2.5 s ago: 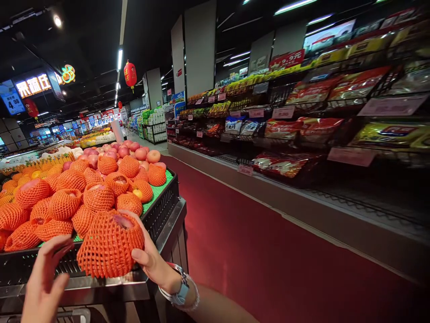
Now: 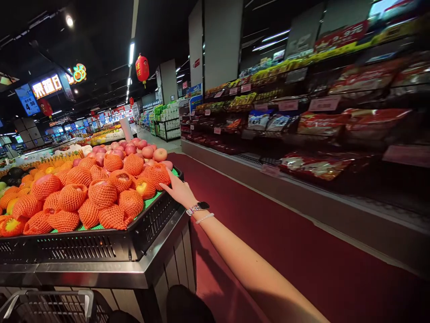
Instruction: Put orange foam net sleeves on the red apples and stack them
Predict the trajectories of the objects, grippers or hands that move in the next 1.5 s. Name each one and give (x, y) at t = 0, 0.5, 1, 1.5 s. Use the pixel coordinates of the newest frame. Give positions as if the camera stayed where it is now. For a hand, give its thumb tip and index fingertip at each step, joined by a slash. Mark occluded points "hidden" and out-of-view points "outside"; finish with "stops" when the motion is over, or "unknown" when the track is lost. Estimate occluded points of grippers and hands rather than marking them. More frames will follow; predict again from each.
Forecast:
orange foam net sleeve: hidden hidden (98, 276) (119, 236)
right hand: (161, 182)/(165, 167) (170, 180)/(168, 173) (128, 244)/(122, 241) (133, 234)/(127, 240)

